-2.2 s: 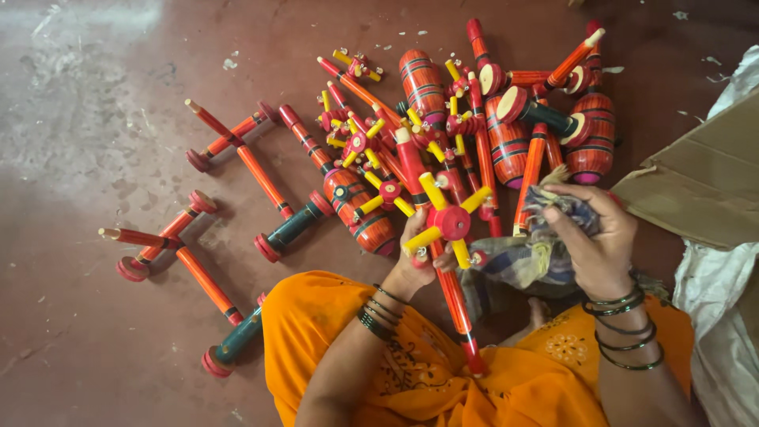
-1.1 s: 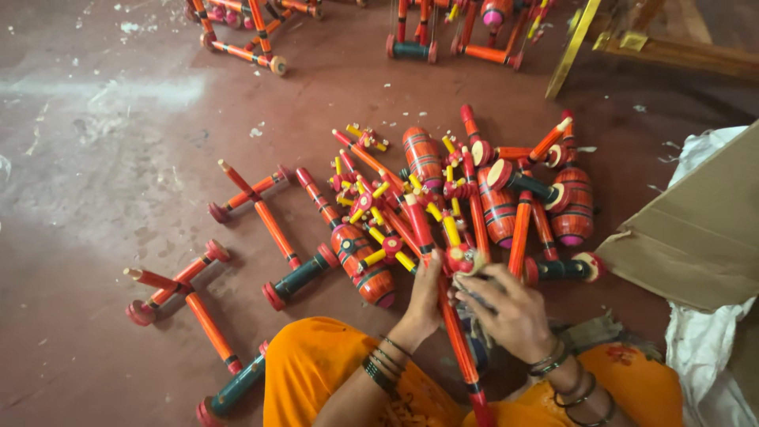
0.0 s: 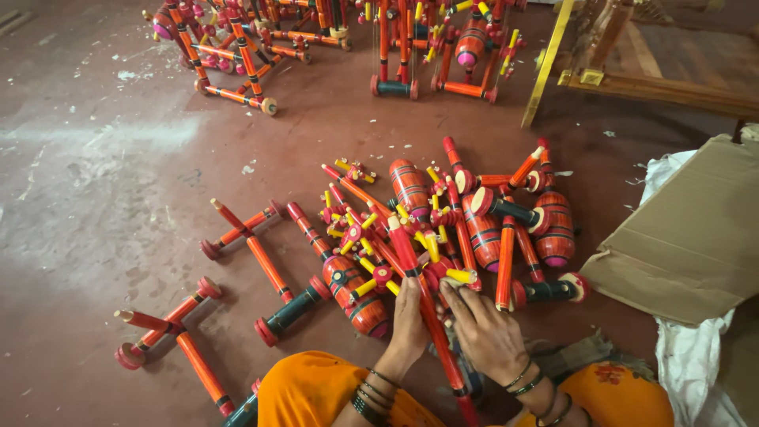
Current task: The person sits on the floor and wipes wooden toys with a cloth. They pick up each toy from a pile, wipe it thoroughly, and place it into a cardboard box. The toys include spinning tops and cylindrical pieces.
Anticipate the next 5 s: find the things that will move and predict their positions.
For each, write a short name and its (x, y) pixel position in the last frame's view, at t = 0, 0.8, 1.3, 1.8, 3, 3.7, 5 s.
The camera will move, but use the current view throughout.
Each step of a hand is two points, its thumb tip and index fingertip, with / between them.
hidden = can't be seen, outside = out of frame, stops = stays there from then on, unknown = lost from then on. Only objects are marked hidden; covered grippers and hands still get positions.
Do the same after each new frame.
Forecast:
red-orange wooden rod with yellow cross spinner: (427, 306) (431, 309) (433, 310) (443, 312) (412, 311) (433, 331) (422, 317)
grey-blue checked cloth: (472, 356) (475, 366) (489, 368) (488, 359) (486, 319) (473, 333) (481, 327)
left hand: (412, 279)/(423, 258) (416, 282)/(427, 265) (418, 285)/(424, 266) (434, 283)/(435, 270) (402, 278)/(406, 263) (417, 285)/(435, 289) (429, 295)/(427, 279)
right hand: (456, 320)/(445, 281) (457, 320)/(445, 289) (446, 328)/(435, 293) (449, 318)/(446, 281) (509, 303)/(501, 275) (485, 310)/(463, 281) (468, 314)/(480, 309)

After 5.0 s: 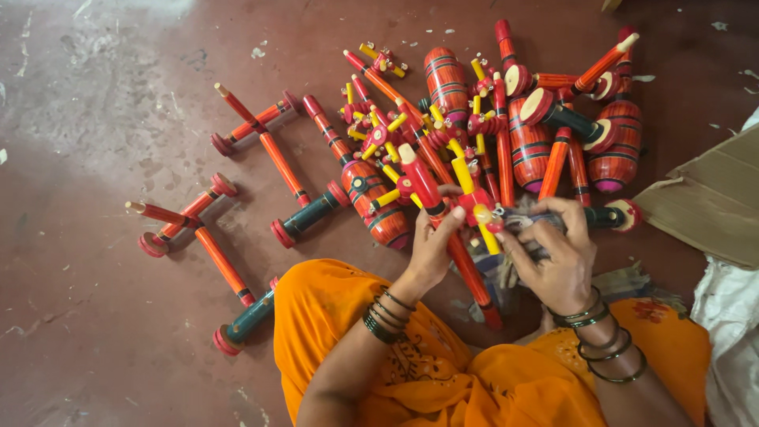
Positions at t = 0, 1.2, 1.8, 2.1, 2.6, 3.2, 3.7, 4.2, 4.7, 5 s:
red-orange wooden rod with yellow cross spinner: (448, 231) (450, 212) (459, 221) (461, 218) (458, 241) (465, 251) (462, 239) (450, 223) (454, 229) (457, 225)
grey-blue checked cloth: (516, 249) (507, 273) (508, 279) (507, 278) (583, 256) (545, 265) (523, 273) (507, 286) stops
left hand: (459, 209)/(459, 191) (463, 209)/(450, 186) (479, 220)/(455, 194) (478, 217)/(458, 191) (408, 184)/(438, 179) (421, 189)/(464, 198) (446, 201)/(469, 204) (464, 218)/(450, 194) (477, 230)/(450, 206) (475, 226)/(450, 202)
right hand: (503, 233)/(519, 230) (501, 207)/(511, 198) (497, 213)/(507, 196) (497, 213)/(506, 194) (678, 180)/(683, 175) (581, 197)/(585, 191) (530, 219)/(518, 206) (504, 228)/(513, 222) (499, 217)/(512, 207) (507, 216)/(520, 204)

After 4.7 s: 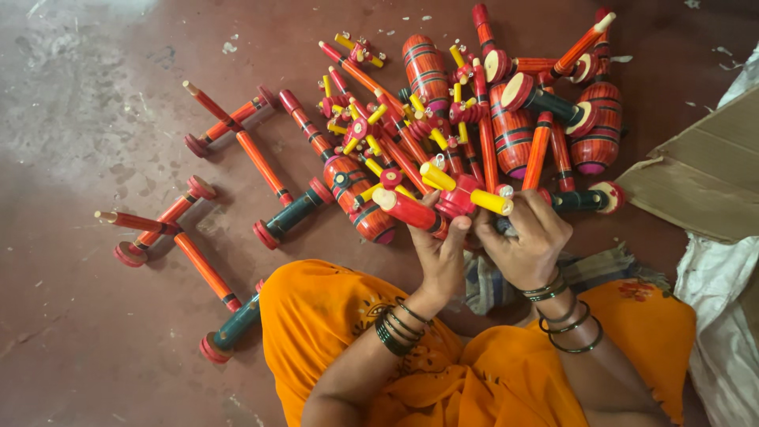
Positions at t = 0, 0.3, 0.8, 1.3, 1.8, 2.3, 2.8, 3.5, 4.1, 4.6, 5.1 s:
red-orange wooden rod with yellow cross spinner: (441, 219) (444, 216) (446, 220) (440, 213) (430, 214) (448, 245) (450, 251) (452, 258) (438, 258) (442, 258) (443, 247)
grey-blue checked cloth: (496, 279) (496, 278) (556, 241) (498, 277) (493, 261) (503, 265) (500, 263) (541, 249) (557, 267) (571, 284) (516, 278)
left hand: (464, 220)/(436, 197) (463, 216)/(436, 193) (444, 198)/(435, 179) (450, 206)/(431, 183) (432, 195)/(424, 174) (421, 194)/(448, 199) (411, 193)/(449, 198) (413, 201)/(445, 192) (402, 225)/(440, 215) (414, 224)/(444, 219) (410, 210)/(457, 205)
right hand: (485, 206)/(498, 195) (494, 204)/(506, 191) (664, 154)/(659, 157) (476, 221)/(489, 196) (516, 207)/(503, 185) (519, 215)/(493, 193) (481, 235)/(487, 208) (572, 239)/(594, 220) unknown

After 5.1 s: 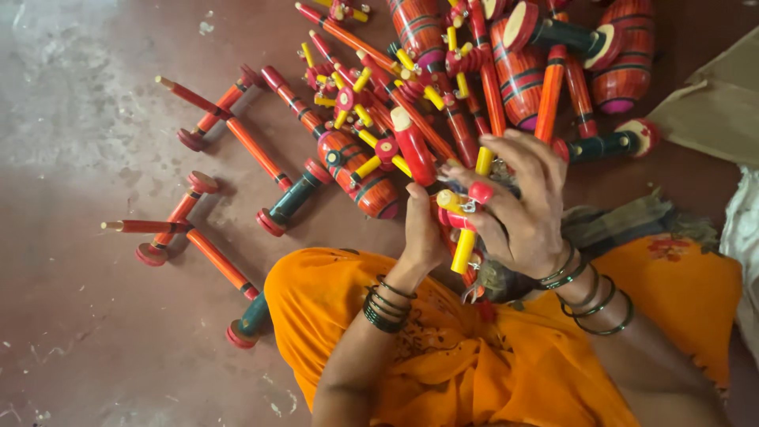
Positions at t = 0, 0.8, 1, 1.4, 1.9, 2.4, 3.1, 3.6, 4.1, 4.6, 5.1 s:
red-orange wooden rod with yellow cross spinner: (446, 217) (374, 185) (385, 190) (382, 204) (420, 148) (418, 144) (512, 176) (589, 190) (675, 180) (552, 109) (414, 178)
grey-blue checked cloth: (516, 255) (519, 228) (522, 229) (512, 241) (528, 239) (519, 193) (552, 211) (609, 209) (598, 205) (534, 232) (532, 228)
left hand: (404, 182)/(457, 170) (310, 186)/(350, 156) (319, 184)/(351, 156) (338, 168)/(368, 153) (452, 184)/(461, 171) (424, 180)/(448, 167) (484, 226)/(509, 202) (528, 251)/(529, 231) (533, 248)/(527, 239) (493, 209)/(479, 193) (429, 183)/(440, 184)
right hand: (470, 206)/(462, 165) (433, 231)/(420, 215) (427, 223)/(413, 202) (441, 271)/(425, 234) (454, 229)/(454, 178) (512, 176)/(528, 135) (523, 182)/(542, 157) (697, 92)/(733, 64) outside (529, 168)/(503, 136) (432, 259)/(430, 237)

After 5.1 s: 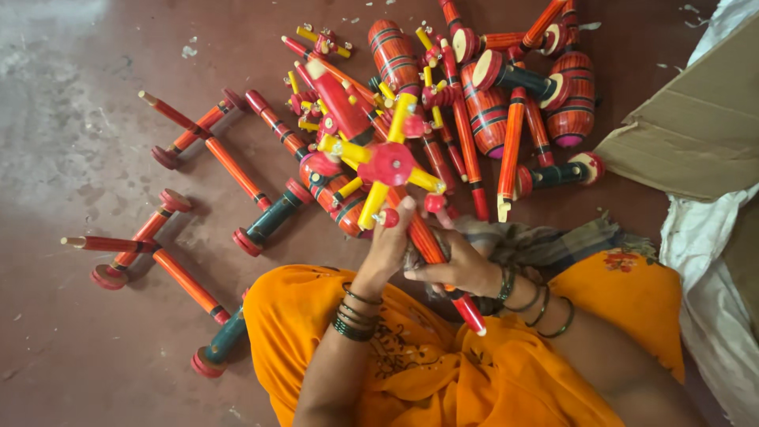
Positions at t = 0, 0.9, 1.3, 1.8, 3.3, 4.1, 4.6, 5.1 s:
red-orange wooden rod with yellow cross spinner: (397, 196) (283, 179) (308, 177) (345, 190) (358, 159) (500, 166) (564, 181) (572, 202)
grey-blue checked cloth: (504, 243) (480, 262) (462, 265) (486, 255) (489, 254) (501, 252) (527, 237) (538, 236)
left hand: (411, 200)/(421, 202) (277, 187)/(300, 182) (310, 171)/(339, 179) (313, 185)/(360, 179) (355, 186)/(404, 180) (458, 215)/(474, 248) (496, 252)/(469, 238) (491, 260)/(463, 241)
right hand: (413, 274)/(411, 253) (428, 263)/(416, 247) (456, 216)/(449, 187) (415, 284)/(429, 271) (412, 270)/(412, 253) (484, 195)/(483, 175) (657, 135)/(663, 119) (747, 125)/(712, 136)

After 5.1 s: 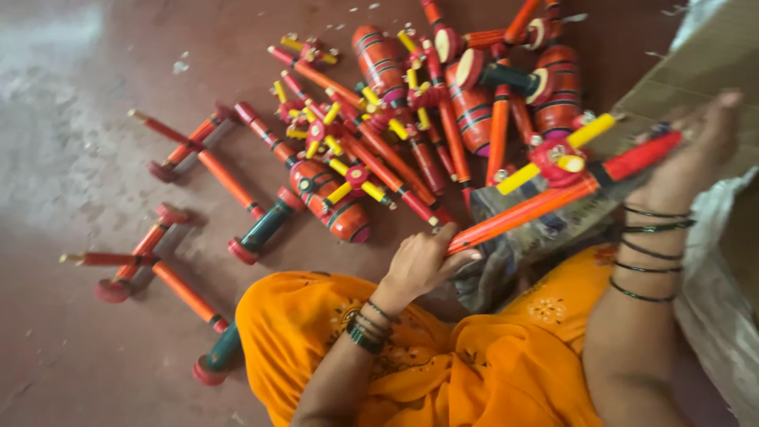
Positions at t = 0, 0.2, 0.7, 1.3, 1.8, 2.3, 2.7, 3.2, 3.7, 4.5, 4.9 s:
red-orange wooden rod with yellow cross spinner: (555, 196) (565, 198) (528, 152) (591, 128) (552, 98) (359, 176) (329, 187) (277, 189) (305, 182) (365, 138) (489, 184)
grey-blue checked cloth: (528, 231) (532, 235) (496, 236) (497, 232) (487, 249) (481, 243) (473, 239) (470, 241) (484, 239) (468, 250) (523, 202)
left hand: (477, 258)/(451, 240) (485, 258)/(457, 243) (473, 228)/(453, 209) (475, 244)/(470, 220) (421, 243)/(431, 212) (361, 211)/(405, 197) (322, 202)/(363, 201) (257, 198)/(314, 201) (291, 192)/(341, 185) (360, 166)/(396, 188) (461, 216)/(473, 245)
right hand: (728, 109)/(694, 121) (736, 120)/(683, 136) (569, 135)/(539, 132) (554, 138)/(569, 123) (444, 209)/(460, 203) (411, 257)/(414, 235) (398, 263)/(399, 222) (400, 282)/(420, 276) (400, 258)/(409, 225) (438, 213)/(447, 206) (615, 105)/(589, 91)

